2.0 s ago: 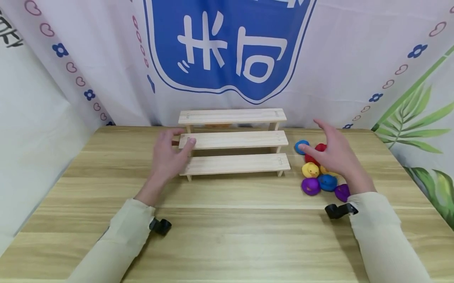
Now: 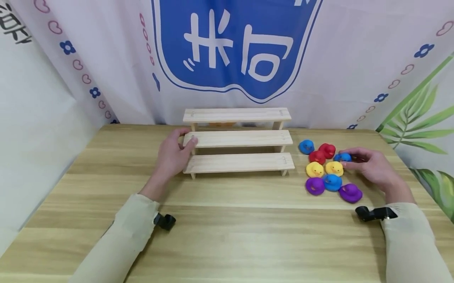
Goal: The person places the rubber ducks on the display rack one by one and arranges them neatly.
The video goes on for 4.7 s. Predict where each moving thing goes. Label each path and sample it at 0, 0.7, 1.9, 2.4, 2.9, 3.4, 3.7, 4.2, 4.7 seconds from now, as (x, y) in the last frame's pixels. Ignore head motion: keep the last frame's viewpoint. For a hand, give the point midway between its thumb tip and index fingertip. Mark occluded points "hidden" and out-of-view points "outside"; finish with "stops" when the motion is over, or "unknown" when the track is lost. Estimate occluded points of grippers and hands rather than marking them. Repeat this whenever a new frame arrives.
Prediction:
blue rubber duck: (343, 159) (346, 149) (316, 139) (299, 132) (271, 124) (250, 118) (235, 117) (216, 113) (210, 113)
right hand: (332, 157) (334, 146) (305, 137) (290, 131) (262, 122) (242, 117) (228, 115) (209, 112) (204, 111)

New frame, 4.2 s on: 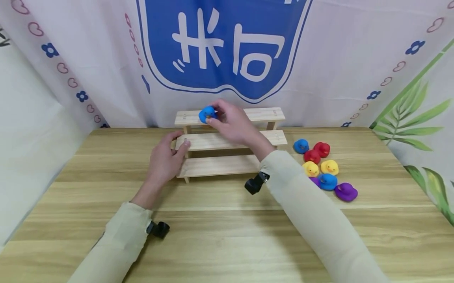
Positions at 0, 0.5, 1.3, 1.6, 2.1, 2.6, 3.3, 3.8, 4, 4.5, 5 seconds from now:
right hand: (201, 114) (195, 113) (219, 112) (233, 117) (264, 125) (293, 128) (314, 138) (315, 148) (315, 150) (315, 149) (313, 139)

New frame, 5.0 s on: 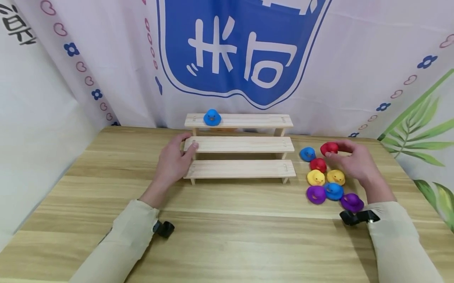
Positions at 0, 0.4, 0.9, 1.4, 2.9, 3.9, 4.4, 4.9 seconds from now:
red rubber duck: (329, 149) (323, 138) (306, 125) (279, 117) (247, 118) stops
right hand: (321, 147) (314, 135) (296, 123) (271, 116) (250, 117) (294, 130) (299, 143) (298, 149)

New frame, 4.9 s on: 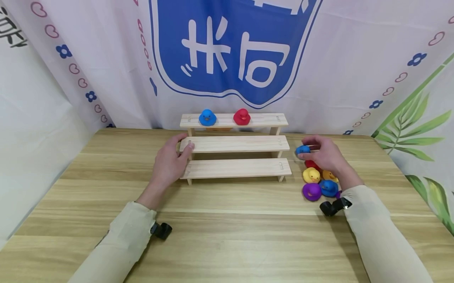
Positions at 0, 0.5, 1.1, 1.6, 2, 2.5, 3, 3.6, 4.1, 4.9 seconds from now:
blue rubber duck: (302, 152) (302, 152) (303, 144) (302, 133) (298, 123) (288, 116) (278, 116) stops
right hand: (293, 147) (294, 151) (295, 144) (294, 131) (290, 120) (279, 114) (270, 115) (267, 114) (271, 114) (294, 128)

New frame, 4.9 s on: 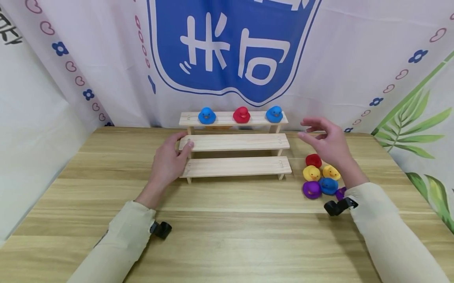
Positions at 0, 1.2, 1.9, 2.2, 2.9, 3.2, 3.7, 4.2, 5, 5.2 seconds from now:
red rubber duck: (313, 160) (313, 160) (312, 158) (310, 152) (302, 148) (291, 142) (265, 142) (241, 143) (214, 142) (212, 141)
right hand: (294, 126) (307, 158) (304, 156) (302, 151) (292, 146) (282, 140) (257, 142) (233, 142) (206, 140) (204, 139)

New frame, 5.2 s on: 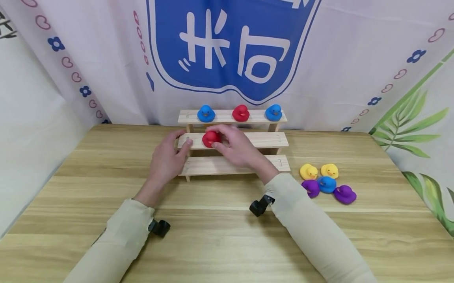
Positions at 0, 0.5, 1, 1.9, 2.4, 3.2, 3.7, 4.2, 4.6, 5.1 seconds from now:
yellow rubber duck: (329, 171) (329, 171) (329, 171) (329, 171) (329, 171) (329, 171) (329, 171) (329, 166) (324, 160) (309, 151)
right hand: (203, 138) (205, 137) (227, 138) (285, 142) (310, 153) (323, 167) (320, 169) (320, 164) (315, 157) (300, 151)

